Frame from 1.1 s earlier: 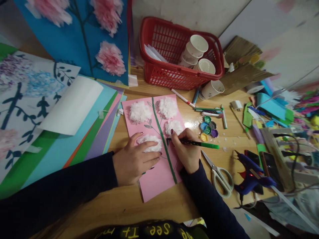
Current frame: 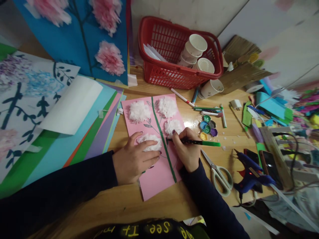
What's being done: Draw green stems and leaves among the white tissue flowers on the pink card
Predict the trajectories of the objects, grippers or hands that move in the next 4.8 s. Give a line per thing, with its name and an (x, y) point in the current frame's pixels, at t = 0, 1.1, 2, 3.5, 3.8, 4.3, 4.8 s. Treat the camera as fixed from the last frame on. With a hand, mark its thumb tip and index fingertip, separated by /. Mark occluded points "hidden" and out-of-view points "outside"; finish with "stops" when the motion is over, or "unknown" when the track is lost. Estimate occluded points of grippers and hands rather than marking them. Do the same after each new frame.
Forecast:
black dual-tip green marker: (194, 142) (202, 167) (205, 162) (208, 164) (206, 163) stops
light green marker cap: (213, 144) (222, 179) (223, 172) (226, 177) (223, 176) (223, 174) (223, 173)
left hand: (147, 162)/(161, 160) (158, 197)/(172, 187) (165, 197)/(174, 194) (169, 196)/(176, 193) (167, 198)/(176, 194) stops
right hand: (175, 132)/(181, 144) (181, 154)/(183, 160) (186, 145)/(189, 157) (190, 142)/(192, 154) (189, 141)/(191, 153) (187, 143)/(190, 156) (186, 143)/(188, 155)

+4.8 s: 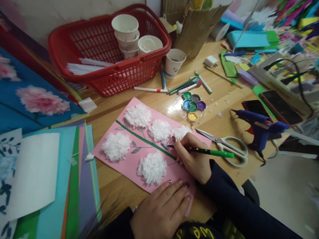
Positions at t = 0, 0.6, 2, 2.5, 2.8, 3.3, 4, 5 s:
light green marker cap: (224, 154) (225, 153) (225, 153) (232, 151) (226, 156) stops

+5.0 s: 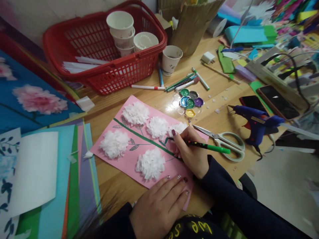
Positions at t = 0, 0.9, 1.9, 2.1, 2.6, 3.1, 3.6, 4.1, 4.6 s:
black dual-tip green marker: (199, 145) (200, 144) (200, 159) (195, 158) (196, 155) (194, 156) (193, 155) (193, 155) (205, 171)
dark green marker cap: hidden hidden hidden (158, 218) (127, 181) (127, 181) (126, 181) (127, 181) (131, 179)
light green marker cap: (221, 149) (222, 150) (226, 169) (218, 166) (218, 163) (216, 164) (215, 163) (215, 163) (242, 173)
left hand: (180, 203)/(189, 192) (181, 203)/(188, 191) (180, 209)/(183, 192) (166, 205)/(178, 194) (129, 167)/(137, 154) (128, 168)/(136, 154) (129, 167)/(136, 154) (128, 168)/(136, 154) (132, 174)/(133, 169)
right hand: (173, 133)/(181, 143) (174, 132)/(182, 142) (172, 141)/(183, 151) (169, 142)/(180, 152) (170, 140)/(179, 152) (168, 141)/(177, 153) (168, 141)/(177, 152) (168, 141)/(177, 152) (178, 154)/(187, 169)

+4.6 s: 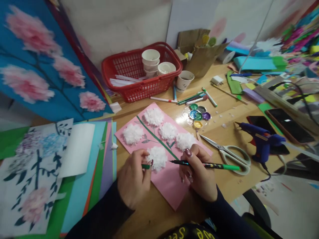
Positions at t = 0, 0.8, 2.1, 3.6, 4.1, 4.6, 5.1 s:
black dual-tip green marker: (204, 165) (193, 181) (215, 180) (160, 127) (159, 128) (161, 127) (162, 127)
dark green marker cap: (146, 166) (149, 173) (253, 205) (174, 121) stops
light green marker cap: (231, 167) (224, 185) (177, 156) (124, 140) stops
left hand: (146, 163)/(148, 158) (143, 171)/(149, 160) (176, 188)/(173, 164) (142, 150)/(127, 134) (141, 149)/(128, 134) (141, 150)/(128, 136) (140, 149)/(129, 137)
right hand: (184, 150)/(190, 165) (161, 166)/(172, 178) (190, 159)/(190, 180) (152, 122)/(163, 128) stops

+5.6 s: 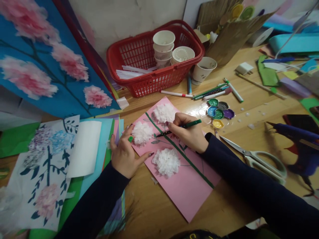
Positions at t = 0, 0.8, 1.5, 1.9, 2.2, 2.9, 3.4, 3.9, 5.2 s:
right hand: (168, 123)/(179, 131) (166, 124)/(178, 132) (167, 123)/(179, 131) (167, 123)/(179, 132) (166, 121)/(178, 130) (168, 124)/(179, 132) (164, 128)/(176, 135) stops

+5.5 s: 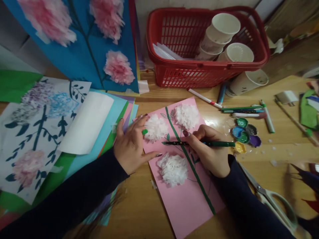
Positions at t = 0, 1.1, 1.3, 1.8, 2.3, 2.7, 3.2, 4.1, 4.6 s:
black dual-tip green marker: (197, 143) (198, 143) (198, 143) (200, 143) (201, 142) (200, 142) (200, 142) (208, 143) (202, 143)
dark green marker cap: (225, 144) (224, 143) (224, 143) (227, 143) (227, 143) (227, 143) (228, 143) (236, 143) (228, 143)
right hand: (185, 133)/(198, 146) (184, 133)/(198, 146) (184, 134)/(197, 147) (185, 133)/(199, 147) (186, 132)/(199, 146) (185, 132)/(199, 146) (186, 132)/(199, 146) (191, 132)/(205, 146) (187, 133)/(200, 147)

